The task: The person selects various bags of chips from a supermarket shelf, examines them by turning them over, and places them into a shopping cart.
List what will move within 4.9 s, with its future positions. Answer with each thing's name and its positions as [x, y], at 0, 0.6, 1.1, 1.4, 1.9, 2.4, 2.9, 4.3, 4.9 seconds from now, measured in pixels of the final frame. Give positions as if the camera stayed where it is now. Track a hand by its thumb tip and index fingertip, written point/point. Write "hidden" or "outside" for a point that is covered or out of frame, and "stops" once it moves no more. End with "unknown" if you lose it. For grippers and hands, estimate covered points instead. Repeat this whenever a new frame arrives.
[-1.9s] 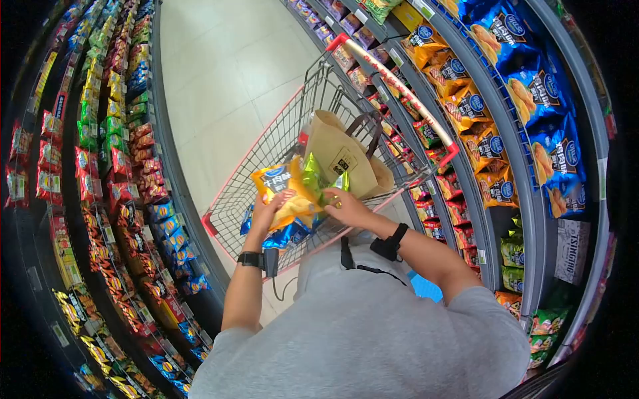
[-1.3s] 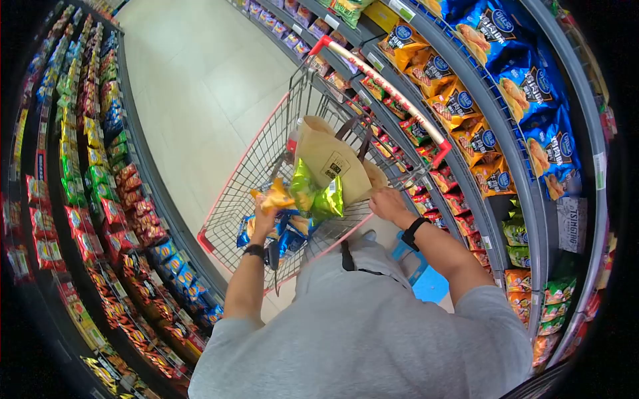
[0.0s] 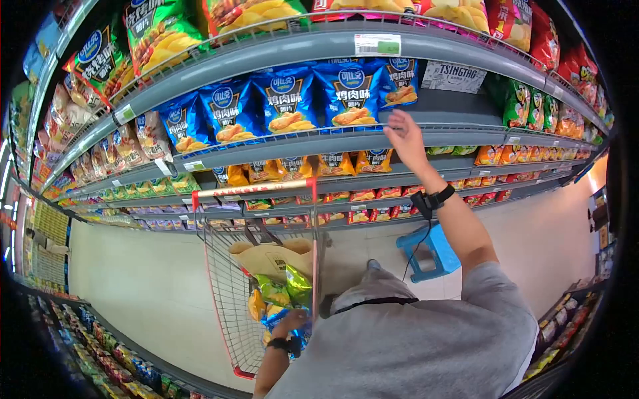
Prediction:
blue chip bag: [351, 95] [351, 91] [408, 149] [384, 207] [351, 250] [318, 283] [304, 282] [295, 297] [299, 291]
left hand: [306, 316]/[307, 315] [345, 110]/[317, 93] [411, 175]/[376, 130] [393, 222]/[360, 202] [342, 254]/[323, 245] [304, 286]/[298, 278] [291, 295]/[274, 284] [291, 309]/[280, 294] [286, 300]/[282, 291]
right hand: [386, 130]/[394, 112] [374, 105]/[379, 82] [428, 164]/[422, 130] [411, 209]/[393, 186] [365, 249]/[353, 232] [329, 289]/[324, 270] [309, 291]/[309, 269] [305, 299]/[296, 279] [300, 284]/[299, 284]

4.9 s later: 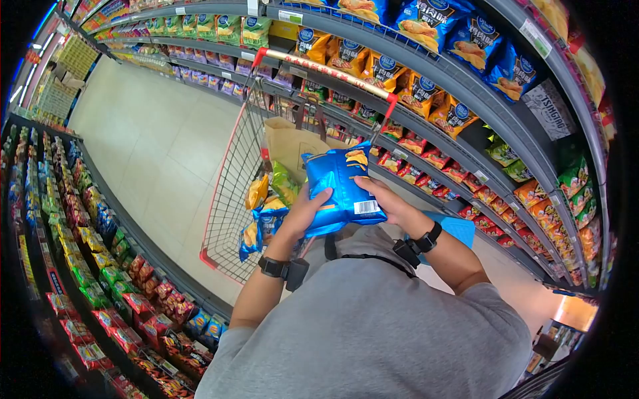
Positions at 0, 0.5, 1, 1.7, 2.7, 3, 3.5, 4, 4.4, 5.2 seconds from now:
blue chip bag: [341, 188] [339, 173] [294, 191] [275, 219] [276, 228] stops
yellow chip bag: [453, 116] [453, 116] [453, 116] [453, 116] [453, 116] [459, 126] [459, 130] [476, 160] [443, 174] [362, 197]
left hand: [331, 187]/[320, 179] [323, 189]/[309, 174] [284, 197]/[289, 190] [277, 227]/[265, 218] [447, 127]/[447, 119] [465, 116]/[462, 111] [462, 115]/[456, 107] [475, 162]/[478, 140] [440, 181]/[439, 163] [360, 214]/[350, 179]
right hand: [357, 177]/[346, 180] [344, 181]/[350, 161] [310, 196]/[313, 177] [350, 202]/[347, 200] [477, 137]/[480, 130] [478, 123]/[476, 120] [480, 128]/[479, 124] [493, 174]/[496, 161] [470, 177]/[470, 169] [401, 174]/[396, 176]

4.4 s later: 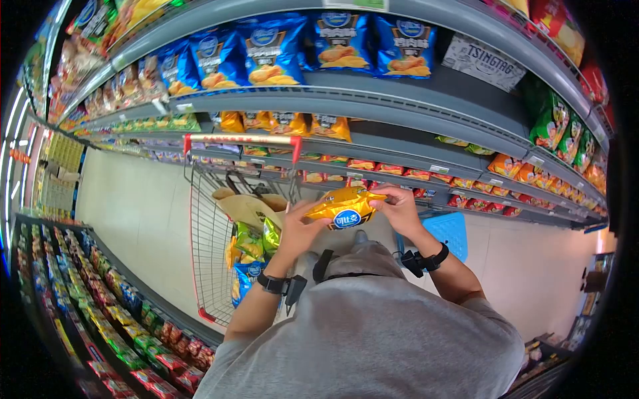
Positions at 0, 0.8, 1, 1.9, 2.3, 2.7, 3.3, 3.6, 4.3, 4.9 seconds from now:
yellow chip bag: [345, 207] [268, 253] [268, 251] [343, 225] [359, 211] [358, 201] [343, 243] [330, 252] [341, 231] [321, 233]
left hand: [329, 222]/[324, 203] [259, 271]/[251, 242] [254, 259]/[249, 243] [340, 225]/[327, 204] [350, 215]/[337, 195] [365, 226]/[348, 199] [346, 266]/[333, 236] [333, 275]/[316, 247] [332, 238]/[327, 224] [313, 240]/[305, 225]
right hand: [372, 203]/[370, 193] [275, 233]/[277, 233] [268, 242]/[272, 221] [359, 224]/[350, 214] [373, 216]/[368, 201] [377, 228]/[380, 196] [365, 251]/[356, 214] [349, 260]/[337, 224] [356, 225]/[345, 221] [334, 223]/[325, 220]

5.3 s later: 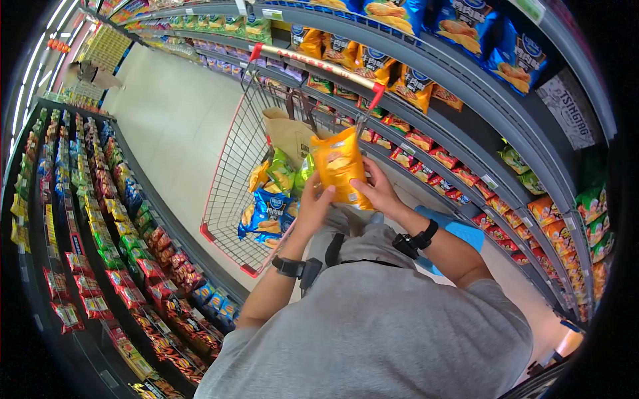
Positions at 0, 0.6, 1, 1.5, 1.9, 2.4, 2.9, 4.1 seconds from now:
yellow chip bag: [341, 170] [288, 175] [259, 175] [279, 187] hidden hidden hidden [271, 183]
blue chip bag: [517, 60] [517, 60] [517, 60] [517, 60] [517, 60] [515, 66] [523, 100] [319, 168]
left hand: [333, 189]/[323, 172] [285, 183]/[294, 185] [268, 181]/[276, 183] [285, 182]/[277, 170] [456, 98]/[462, 78] [525, 74]/[510, 30] [512, 118]/[515, 70] [292, 143]/[297, 138]
right hand: [353, 181]/[357, 158] [305, 183]/[312, 172] [296, 189]/[301, 185] [359, 168]/[358, 166] [516, 117]/[520, 100] [533, 86]/[549, 75] [536, 138]/[551, 113] [317, 161]/[328, 144]

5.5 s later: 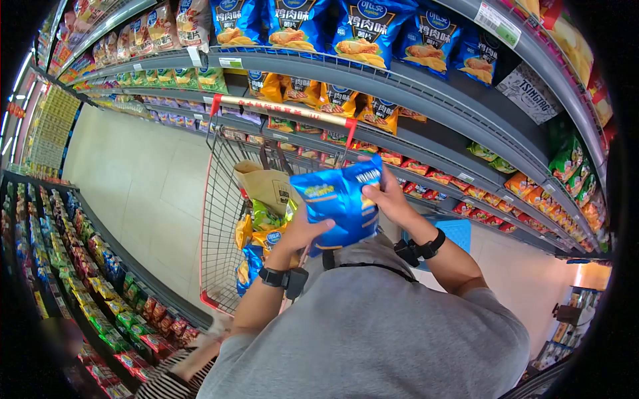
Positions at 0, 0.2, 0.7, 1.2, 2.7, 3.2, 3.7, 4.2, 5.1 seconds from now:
blue chip bag: [339, 204] [344, 207] [339, 197] [351, 178] [282, 222] [253, 242] [243, 231] [242, 232] [240, 235]
blue chip bag: [429, 43] [429, 43] [429, 43] [429, 43] [429, 43] [429, 43] [429, 43] [429, 43] [473, 81]
left hand: [334, 222]/[327, 193] [337, 230]/[329, 195] [332, 202]/[320, 184] [320, 205]/[318, 191] [263, 235]/[264, 228] [240, 243]/[240, 241] [257, 212]/[241, 202] [435, 89]/[426, 59] [468, 94]/[459, 57]
right hand: [361, 187]/[362, 164] [361, 189]/[360, 175] [355, 188]/[354, 174] [363, 172]/[356, 170] [279, 232]/[280, 224] [296, 231]/[293, 224] [369, 181]/[363, 177] [466, 99]/[469, 75] [479, 109]/[490, 91]

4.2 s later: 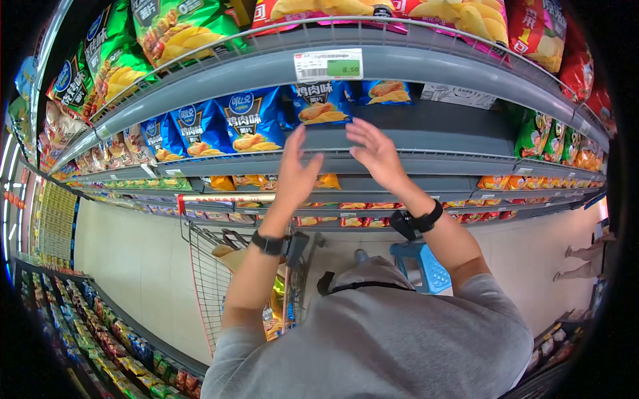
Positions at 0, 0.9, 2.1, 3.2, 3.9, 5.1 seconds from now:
blue chip bag: [321, 103] [364, 124] [265, 272] [261, 270] [282, 263] [272, 248]
left hand: [319, 156]/[301, 130] [350, 147]/[327, 113] [239, 294]/[221, 262] [250, 282]/[236, 267] [281, 281]/[266, 257] [256, 261]/[255, 250]
right hand: [353, 151]/[354, 121] [381, 148]/[390, 121] [271, 251]/[263, 253] [262, 279]/[263, 252] [284, 251]/[280, 229] [274, 241]/[272, 237]

